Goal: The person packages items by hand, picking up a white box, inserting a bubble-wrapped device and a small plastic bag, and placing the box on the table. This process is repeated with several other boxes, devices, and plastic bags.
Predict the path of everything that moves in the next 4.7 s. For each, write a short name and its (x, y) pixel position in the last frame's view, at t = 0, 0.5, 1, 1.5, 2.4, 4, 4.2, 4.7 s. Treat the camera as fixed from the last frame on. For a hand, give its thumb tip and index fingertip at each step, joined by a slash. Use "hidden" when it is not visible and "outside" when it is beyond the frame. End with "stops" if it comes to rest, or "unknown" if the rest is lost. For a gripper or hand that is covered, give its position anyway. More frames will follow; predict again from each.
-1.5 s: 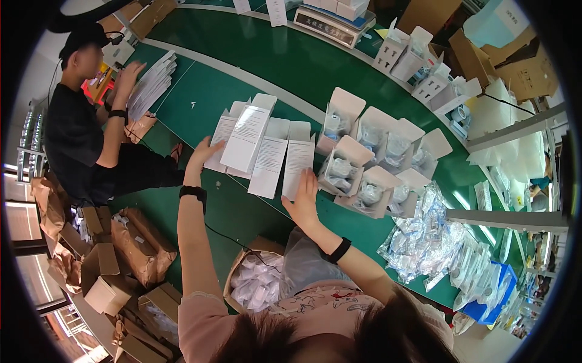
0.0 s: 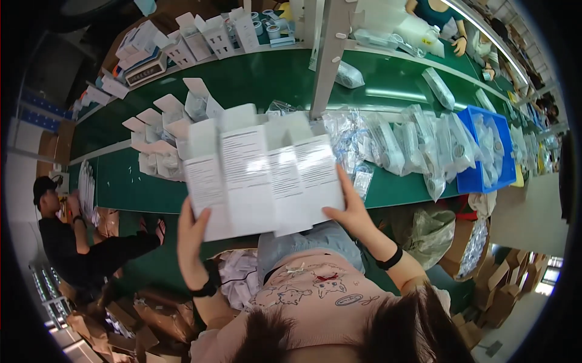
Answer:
white product box 1: (206, 186) (275, 158) (265, 171) (257, 149) (245, 156) (234, 149) (240, 132) (209, 135)
white product box 2: (247, 172) (309, 141) (288, 135) stops
white product box 4: (287, 183) (338, 160) (327, 161) stops
white product box 5: (318, 171) (362, 152) stops
bubble-wrapped device 1: (341, 73) (341, 73) (310, 65) (376, 72) (246, 155) (231, 155) (238, 136) (227, 138)
small plastic accessory bag 1: hidden hidden hidden hidden hidden (256, 147) (242, 144) hidden
left hand: (208, 210)/(201, 193) (273, 169)/(263, 160) (263, 157)/(252, 143) (259, 163)/(238, 133) (258, 173)/(229, 163) (226, 146)/(221, 146) (226, 131)/(221, 129) (218, 127)/(205, 115)
right hand: (327, 211)/(338, 167) (365, 180)/(377, 151) (320, 72)/(320, 57) (387, 62)/(397, 55) (277, 137)/(272, 122) (251, 168)/(249, 141) (237, 155)/(251, 127) (220, 150)/(227, 125)

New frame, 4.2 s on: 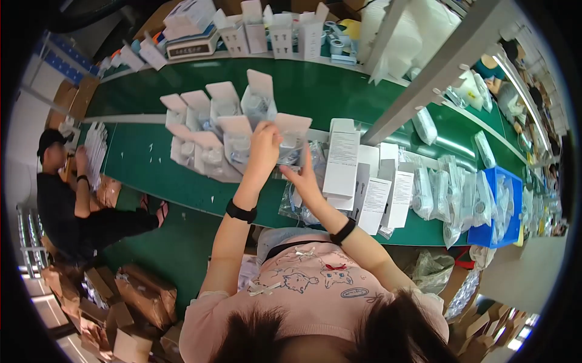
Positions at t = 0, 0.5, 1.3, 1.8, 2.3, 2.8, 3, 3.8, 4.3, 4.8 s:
row of three filled white boxes: (210, 154) (210, 154) (199, 161) (175, 155) stops
white product box 1: (290, 145) (256, 139) (253, 144) (233, 143) stops
white product box 2: (341, 162) (341, 162) (341, 162) (341, 162) (309, 150) (300, 151) (296, 155) (287, 159) (284, 174) (272, 175)
bubble-wrapped device 1: (290, 150) (275, 147) (254, 144) (229, 143) stops
bubble-wrapped device 2: (424, 125) (424, 125) (424, 125) (424, 125) (424, 125) (367, 107) (357, 104) (320, 129) (293, 174) (280, 177)
left hand: (277, 141)/(273, 137) (271, 135)/(261, 118) (189, 175)/(190, 162) (169, 189)/(163, 189) (308, 150)/(290, 135) (300, 178)/(275, 140) (294, 183)/(277, 147) (298, 181)/(276, 159) (291, 194)/(268, 180) (287, 197)/(255, 186)
right hand: (283, 169)/(301, 142) (262, 157)/(276, 133) (263, 166)/(274, 143) (262, 183)/(260, 160) (322, 167)/(321, 148) (363, 95)/(369, 82) (352, 95)/(356, 80) (313, 138)/(346, 119) (299, 160)/(298, 147) (304, 154)/(298, 147)

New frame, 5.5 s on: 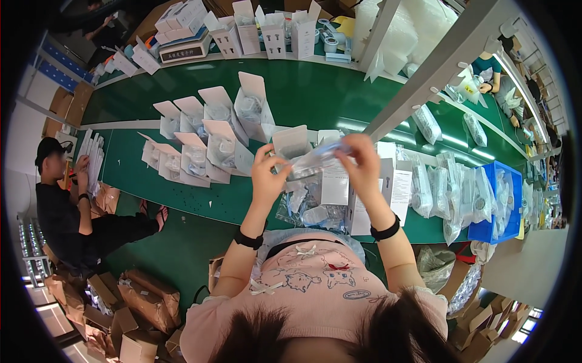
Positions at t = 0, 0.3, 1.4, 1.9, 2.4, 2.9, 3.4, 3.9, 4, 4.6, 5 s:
white product box 2: (294, 156) (294, 161) (254, 136) stops
white product box 3: (334, 177) (334, 177) (333, 174) (327, 153) (333, 167) (312, 188) (234, 190) (227, 184) (226, 182) (223, 184) (225, 179)
bubble-wrapped device 2: (289, 168) (294, 163) (254, 137) stops
bubble-wrapped device 3: (426, 123) (426, 123) (395, 103) (432, 130) (378, 166) (345, 163) (239, 190) (231, 185) (231, 184) (228, 183) (226, 181)
small plastic accessory bag 2: (315, 160) (296, 170) (254, 151) stops
small plastic accessory bag 3: hidden hidden (280, 177) (280, 177) (280, 177) (280, 177) (273, 184) (275, 165) (251, 173) (226, 186) (232, 190)
left hand: (291, 168)/(283, 164) (280, 158)/(275, 157) (327, 169)/(311, 147) (330, 173)/(310, 140) (337, 210)/(320, 173) (322, 211)/(299, 188) (250, 205)/(218, 196) (235, 194)/(225, 189) (232, 193)/(222, 189) (220, 193)/(216, 187) (217, 192)/(209, 186)
right hand: (342, 152)/(347, 137) (301, 185)/(296, 177) (401, 109)/(408, 101) (438, 121)/(452, 111) (385, 168)/(412, 157) (352, 166)/(378, 150) (288, 176)/(287, 167) (281, 172)/(285, 160) (263, 175)/(266, 162) (239, 203)/(236, 195) (243, 212)/(241, 203)

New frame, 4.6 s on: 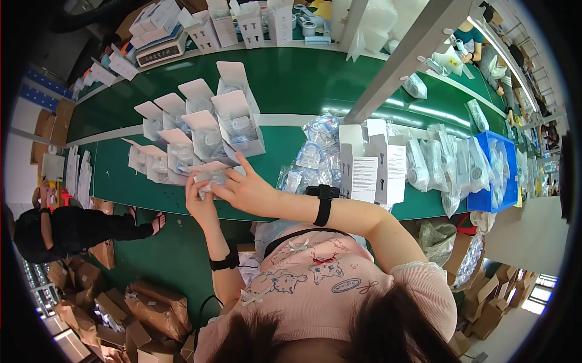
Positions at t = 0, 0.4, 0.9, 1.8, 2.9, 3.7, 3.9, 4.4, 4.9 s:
white product box 4: (359, 171) (359, 171) (359, 171) (328, 143) (315, 162) (295, 145) stops
bubble-wrapped device 4: (414, 86) (414, 86) (414, 86) (365, 68) (343, 126) (303, 148) (302, 149) hidden hidden
small plastic accessory bag 3: (216, 180) (223, 184) (229, 185) stops
small plastic accessory bag 4: hidden hidden hidden hidden hidden (320, 129) (326, 123) (303, 159) (302, 159)
left hand: (212, 188)/(207, 182) (208, 188)/(200, 183) (297, 178)/(281, 160) (331, 172)/(300, 139) (318, 183)/(294, 162) (295, 165)/(284, 159) (294, 162)/(284, 163) (289, 158)/(283, 158) (285, 157)/(281, 157)
right hand: (232, 196)/(227, 188) (237, 205)/(235, 196) (329, 180)/(326, 169) (367, 78)/(370, 55) (338, 135)/(357, 112) (326, 131)/(327, 124) (337, 127)/(338, 119) (317, 165)/(307, 160) (318, 158)/(311, 151)

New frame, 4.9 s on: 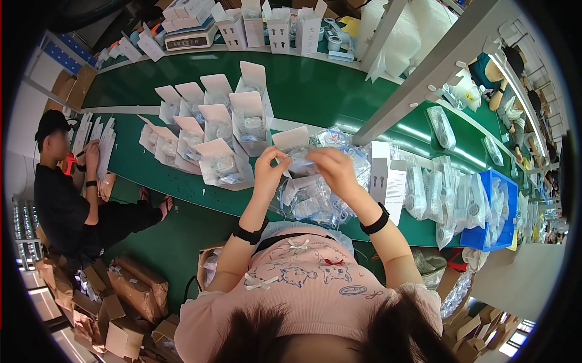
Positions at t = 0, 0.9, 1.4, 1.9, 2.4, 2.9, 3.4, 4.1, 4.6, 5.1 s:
white product box 3: (224, 165) (224, 165) (212, 169) stops
white product box 4: (296, 154) (289, 153) (243, 165) stops
white product box 5: (388, 184) (388, 184) (388, 184) (389, 186) (345, 165) (335, 155) (333, 151) (296, 159) (316, 156) (320, 156)
bubble-wrapped device 4: hidden (290, 153) (245, 164) stops
bubble-wrapped device 5: (441, 127) (441, 127) (441, 127) (441, 127) (441, 127) (404, 91) (409, 154) (320, 157) (327, 159) hidden
small plastic accessory bag 3: (230, 178) (230, 178) (218, 183) hidden hidden hidden hidden hidden hidden hidden
small plastic accessory bag 4: (301, 163) (298, 162) (249, 178) stops
small plastic accessory bag 5: (332, 139) (332, 139) (332, 139) (332, 139) hidden hidden hidden (330, 139) (328, 126) (312, 158)
left hand: (289, 162)/(285, 162) (237, 192)/(215, 186) (233, 189)/(224, 186) (299, 214)/(294, 197) (348, 174)/(315, 137) (323, 182)/(324, 148) (334, 177)/(319, 156) (307, 184)/(275, 167) (318, 181)/(295, 160) (304, 159)/(302, 155)
right hand: (318, 167)/(312, 160) (301, 183)/(304, 146) (252, 189)/(263, 156) (382, 195)/(402, 174) (383, 182)/(387, 160) (405, 109)/(412, 95) (406, 157)/(424, 161) (348, 147)/(350, 133) (343, 135)/(345, 129) (334, 164)/(333, 159)

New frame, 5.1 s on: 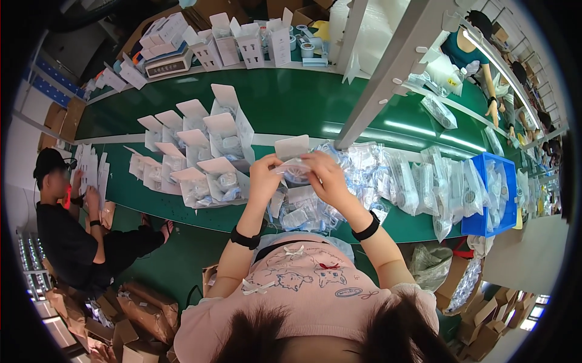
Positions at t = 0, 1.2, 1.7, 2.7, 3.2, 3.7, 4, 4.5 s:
white product box 5: (296, 166) (293, 171) (254, 144) (263, 145) stops
bubble-wrapped device 5: hidden (294, 174) (257, 142) stops
bubble-wrapped device 6: (438, 111) (438, 111) (438, 111) (438, 111) (412, 92) (454, 145) (447, 167) (421, 185)
small plastic accessory bag 5: (293, 168) (296, 186) hidden hidden hidden hidden hidden hidden
left hand: (283, 171)/(281, 167) (279, 169)/(276, 168) (296, 178)/(288, 164) (336, 209)/(332, 187) (344, 208)/(338, 187) (394, 192)/(394, 173) (406, 202)/(410, 186) (348, 208)/(345, 194)
right hand: (312, 172)/(310, 167) (306, 192)/(308, 157) (262, 166)/(269, 132) (362, 216)/(363, 195) (392, 114)/(395, 94) (416, 184)/(420, 168) (409, 204)/(416, 188) (403, 187)/(409, 170)

